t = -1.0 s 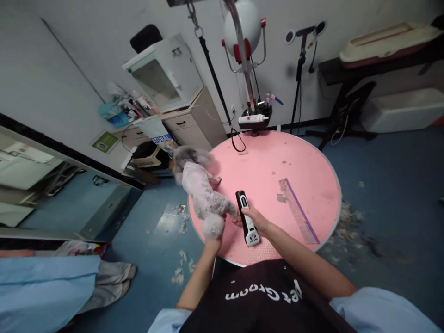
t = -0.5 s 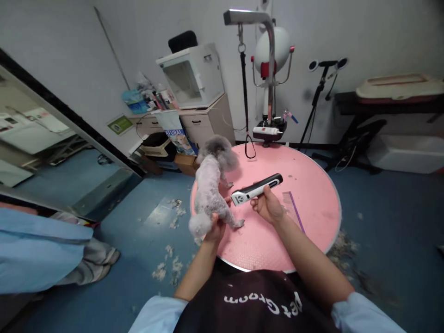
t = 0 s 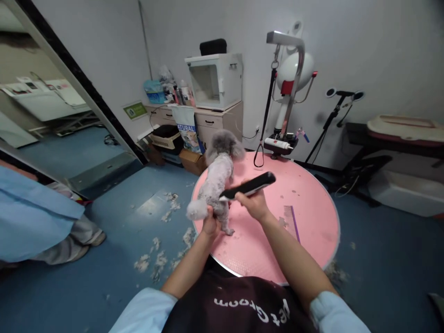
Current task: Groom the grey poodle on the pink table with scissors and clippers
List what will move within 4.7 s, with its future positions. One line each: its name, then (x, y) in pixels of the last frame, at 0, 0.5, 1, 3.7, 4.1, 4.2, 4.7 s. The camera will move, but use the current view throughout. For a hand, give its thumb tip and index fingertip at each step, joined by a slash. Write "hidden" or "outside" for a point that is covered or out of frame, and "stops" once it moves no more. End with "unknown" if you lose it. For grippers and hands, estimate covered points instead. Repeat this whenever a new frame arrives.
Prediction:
black and white hair clipper: (248, 187) (250, 197) (254, 217) (250, 211) (238, 206) (239, 209) (242, 199)
left hand: (209, 204)/(221, 200) (209, 205)/(219, 202) (217, 205)/(228, 204) (224, 186)/(226, 192) (205, 186)/(215, 194) (203, 186)/(214, 195) (199, 187)/(213, 197)
right hand: (232, 198)/(234, 190) (238, 208)/(242, 198) (240, 226)/(246, 215) (241, 218)/(244, 208) (235, 214)/(234, 204) (235, 213)/(232, 204) (237, 205)/(236, 203)

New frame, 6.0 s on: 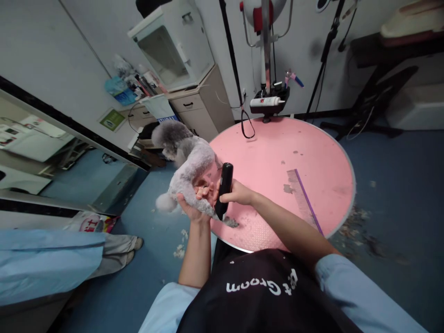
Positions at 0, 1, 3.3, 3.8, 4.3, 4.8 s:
black and white hair clipper: (224, 191) (231, 170) (229, 177) (237, 162) (227, 160) (217, 154)
left hand: (177, 192)/(195, 194) (179, 194)/(199, 196) (182, 190)/(204, 189) (188, 191)/(203, 191) (193, 196)/(202, 196) (188, 197)/(204, 199)
right hand: (220, 201)/(218, 193) (223, 172)/(224, 173) (226, 171)/(223, 175) (232, 159)/(232, 165) (218, 155)/(220, 161) (206, 156)/(211, 164)

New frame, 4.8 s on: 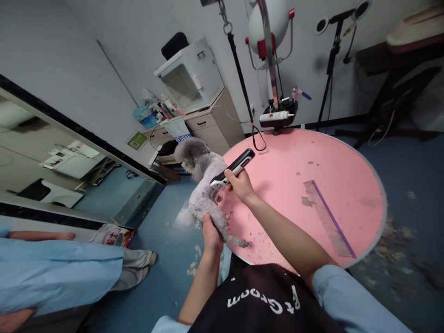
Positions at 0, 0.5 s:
black and white hair clipper: (232, 168) (224, 175)
left hand: (205, 211)/(221, 212) (223, 215)/(229, 225)

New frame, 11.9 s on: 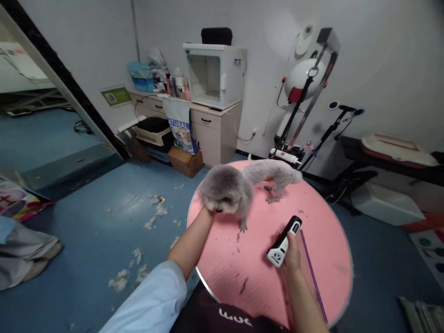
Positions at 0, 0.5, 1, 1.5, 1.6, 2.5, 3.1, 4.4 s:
black and white hair clipper: (284, 240) (294, 268) (310, 284) (302, 245) (324, 243) (286, 241) (276, 263) (265, 271)
grey poodle: hidden (271, 206) (279, 212) (293, 222) (288, 213) (285, 210) (290, 215) (310, 226)
right hand: (286, 232)/(280, 233) (304, 262)/(293, 258) (311, 287)/(300, 276) (285, 244)/(295, 228) (283, 241)/(295, 226) (263, 237)/(278, 226) (260, 256)/(271, 246) (267, 258)/(260, 251)

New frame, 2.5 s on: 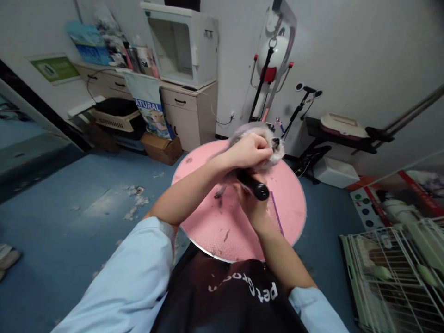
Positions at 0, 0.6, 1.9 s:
black and white hair clipper: (253, 184) (247, 206) (240, 215)
grey poodle: (248, 155) (252, 157) (266, 164)
right hand: (235, 184)/(247, 176) (235, 204)/(244, 195) (241, 206)/(236, 202)

